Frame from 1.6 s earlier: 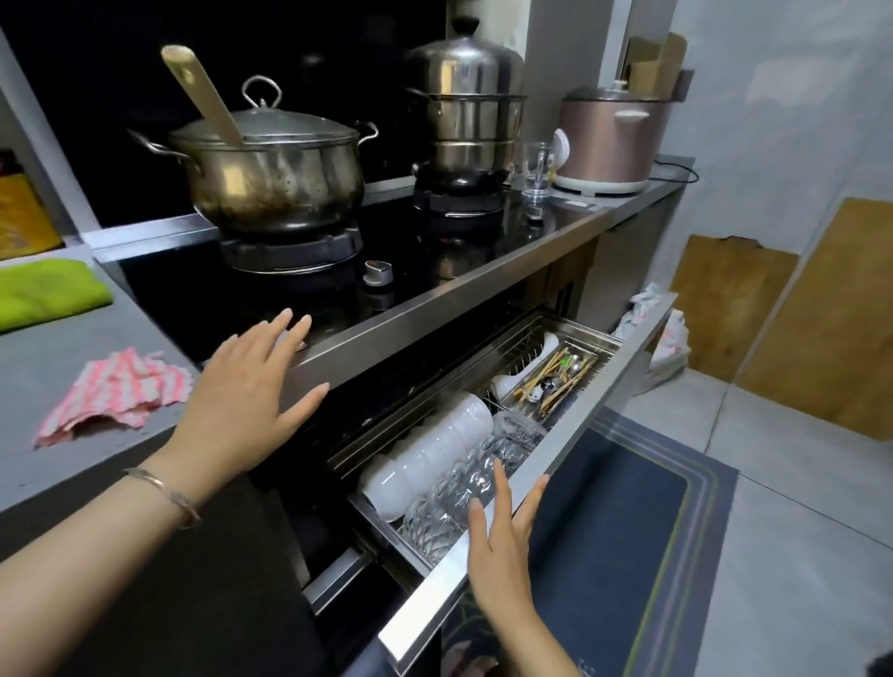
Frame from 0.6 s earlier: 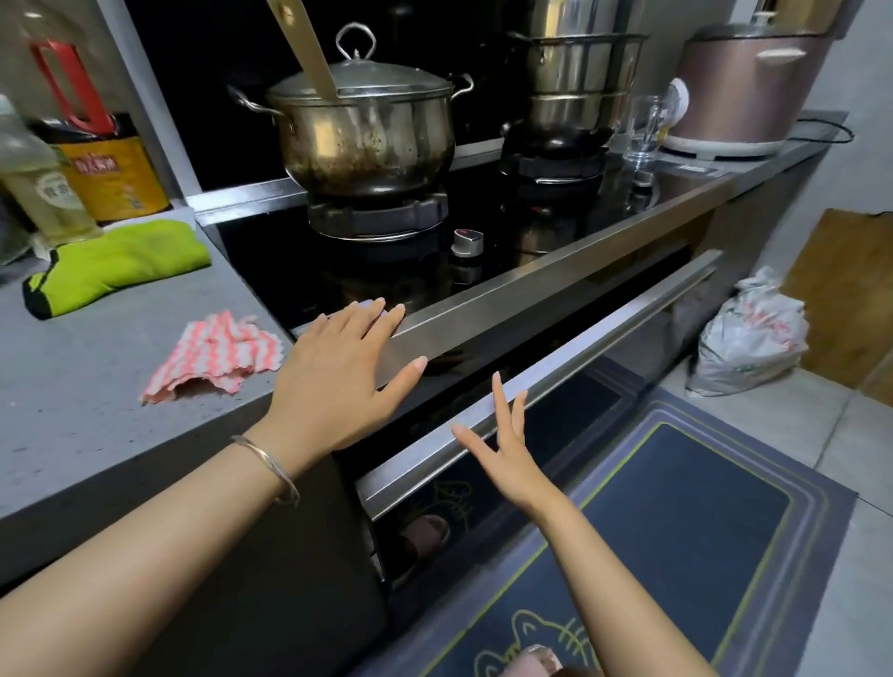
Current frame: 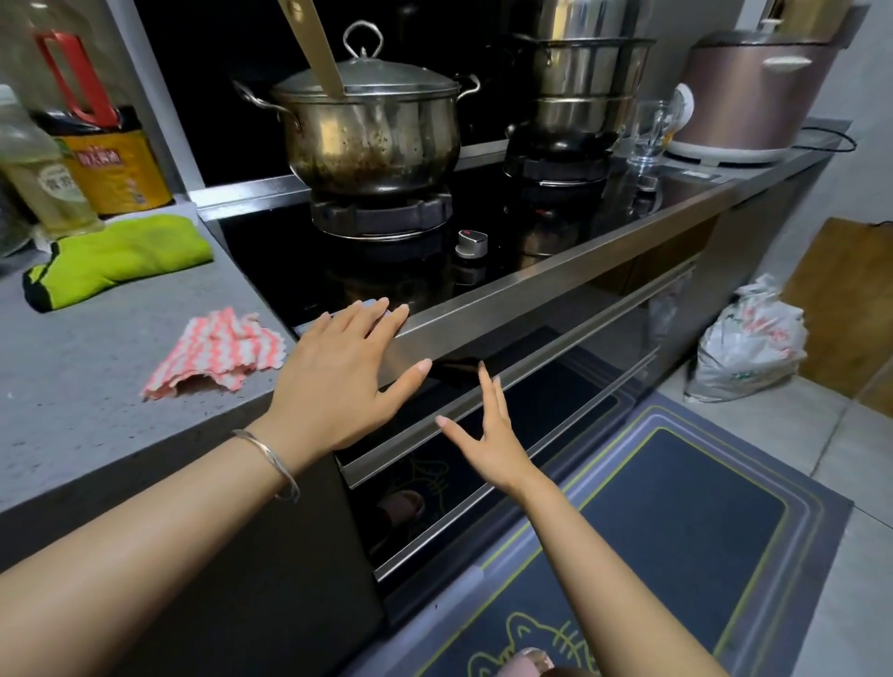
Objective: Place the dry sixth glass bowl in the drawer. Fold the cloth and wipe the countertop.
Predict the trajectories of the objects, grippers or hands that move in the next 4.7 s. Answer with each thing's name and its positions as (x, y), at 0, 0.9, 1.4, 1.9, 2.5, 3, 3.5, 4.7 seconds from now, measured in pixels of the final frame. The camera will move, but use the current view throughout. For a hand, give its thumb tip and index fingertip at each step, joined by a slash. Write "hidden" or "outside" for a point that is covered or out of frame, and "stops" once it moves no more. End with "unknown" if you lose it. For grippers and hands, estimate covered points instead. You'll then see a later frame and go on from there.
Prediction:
black dish drawer with steel handle: (548, 380) (440, 398) stops
pink and white striped cloth: (216, 352) (253, 352) (190, 299) (7, 268) outside outside outside (161, 256)
left hand: (426, 358)/(399, 312) (263, 361)/(241, 339) (152, 244)/(184, 264) outside/(2, 166) outside outside outside outside/(70, 268)
right hand: (435, 415)/(479, 358) (272, 336)/(259, 327) (212, 256)/(226, 220) outside/(22, 191) outside outside outside (236, 128)/(238, 92)

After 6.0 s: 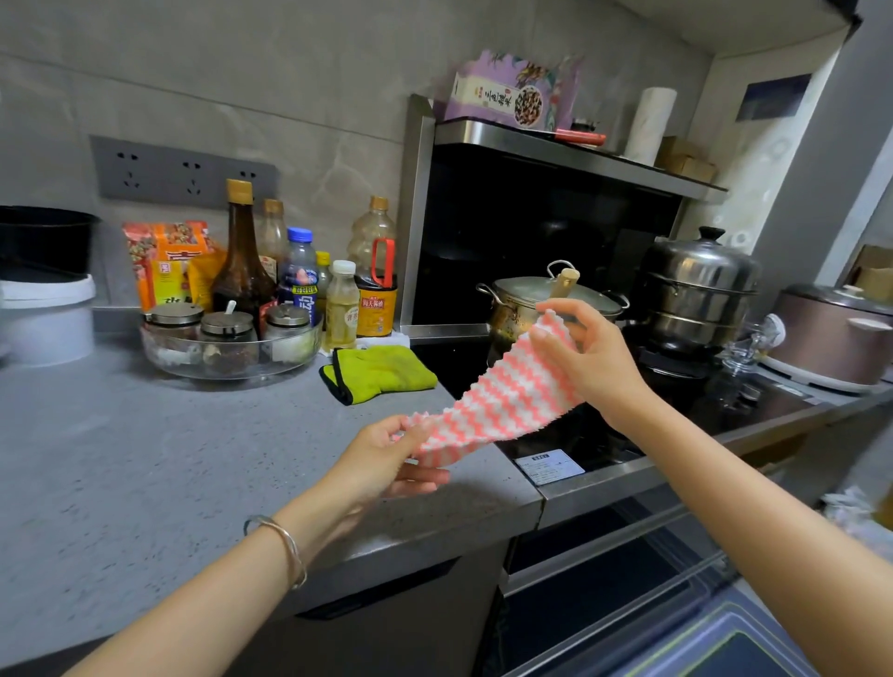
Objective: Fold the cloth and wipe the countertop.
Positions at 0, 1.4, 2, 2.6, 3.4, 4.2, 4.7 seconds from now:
pink and white striped cloth: (505, 398) (500, 401) (495, 409) (486, 403) (476, 453) (479, 466) (471, 465)
left hand: (436, 417)/(442, 427) (448, 454)/(421, 413) (503, 340)/(510, 330) (471, 381)/(487, 383) (460, 432)/(461, 420) (453, 453)/(459, 458) (451, 434)/(445, 450)
right hand: (535, 327)/(534, 307) (512, 325)/(513, 299) (527, 318)/(503, 348) (510, 400)/(499, 386) (497, 429)/(499, 421) (511, 460)/(500, 459) (488, 440)/(485, 444)

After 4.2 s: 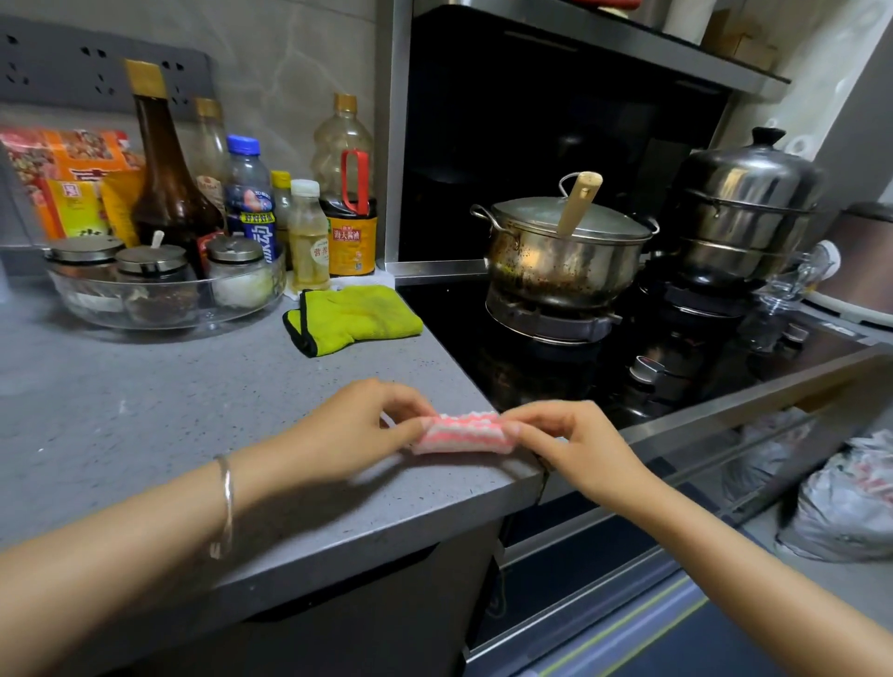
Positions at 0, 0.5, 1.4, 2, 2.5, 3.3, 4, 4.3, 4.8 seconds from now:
pink and white striped cloth: (463, 434) (458, 429) (111, 331) outside outside stops
lime green towel with black trim: (353, 317) (353, 317) (353, 317) (353, 317) (353, 317) (344, 315) (377, 338) (404, 381) (476, 426)
left hand: (430, 419)/(439, 424) (432, 392)/(426, 411) (74, 320)/(102, 319) outside outside (154, 346)/(160, 335) (189, 336)/(203, 339) (317, 344)/(313, 343) (140, 446)/(137, 432)
right hand: (505, 426)/(491, 425) (478, 399)/(475, 403) (151, 312)/(142, 314) (16, 348)/(36, 334) (57, 349)/(55, 334) (293, 318)/(330, 288) (330, 351)/(339, 322) (354, 409)/(360, 372) (412, 418)/(422, 389)

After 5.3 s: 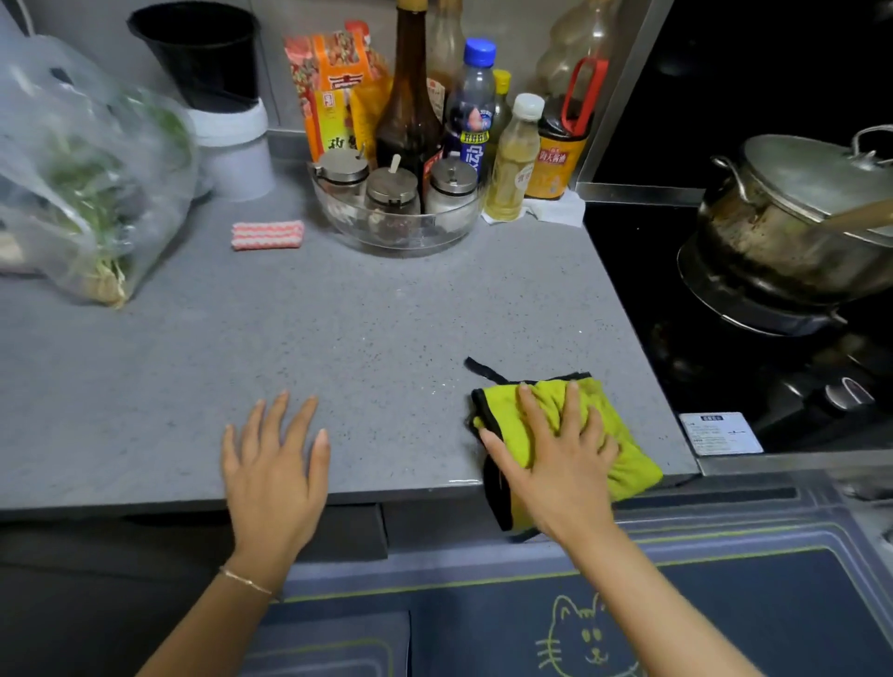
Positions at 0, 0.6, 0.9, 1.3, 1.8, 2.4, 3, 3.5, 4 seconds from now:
lime green towel with black trim: (561, 447) (536, 441) (449, 441) (393, 405) (357, 415) (216, 414) (80, 457) (121, 403) (486, 319)
left hand: (320, 427)/(307, 409) (320, 425)/(308, 404) (264, 415)/(258, 391) (232, 409)/(237, 392) (225, 405)/(225, 386) (96, 401)/(99, 382) outside outside (225, 350)/(213, 322)
right hand: (489, 436)/(522, 382) (497, 507)/(479, 416) (389, 495)/(389, 418) (320, 405)/(354, 350) (317, 462)/(315, 380) (143, 459)/(140, 392) outside (31, 422)/(49, 362) (431, 296)/(461, 274)

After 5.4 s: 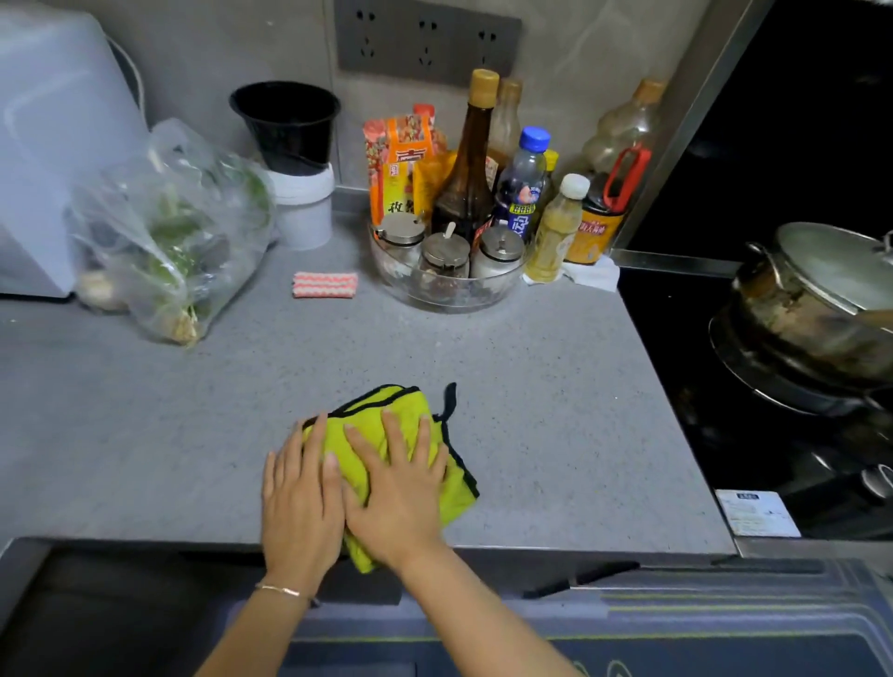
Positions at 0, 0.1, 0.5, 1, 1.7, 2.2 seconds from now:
lime green towel with black trim: (391, 463) (398, 466) (677, 486) (490, 481) (664, 457) (586, 320)
left hand: (329, 449)/(321, 419) (330, 450)/(319, 416) (398, 446)/(382, 417) (395, 445)/(381, 416) (468, 381)/(447, 357) (507, 356)/(489, 345)
right hand: (340, 475)/(356, 442) (350, 487)/(364, 448) (632, 466)/(657, 441) (432, 520)/(451, 472) (595, 457)/(617, 415) (545, 306)/(561, 286)

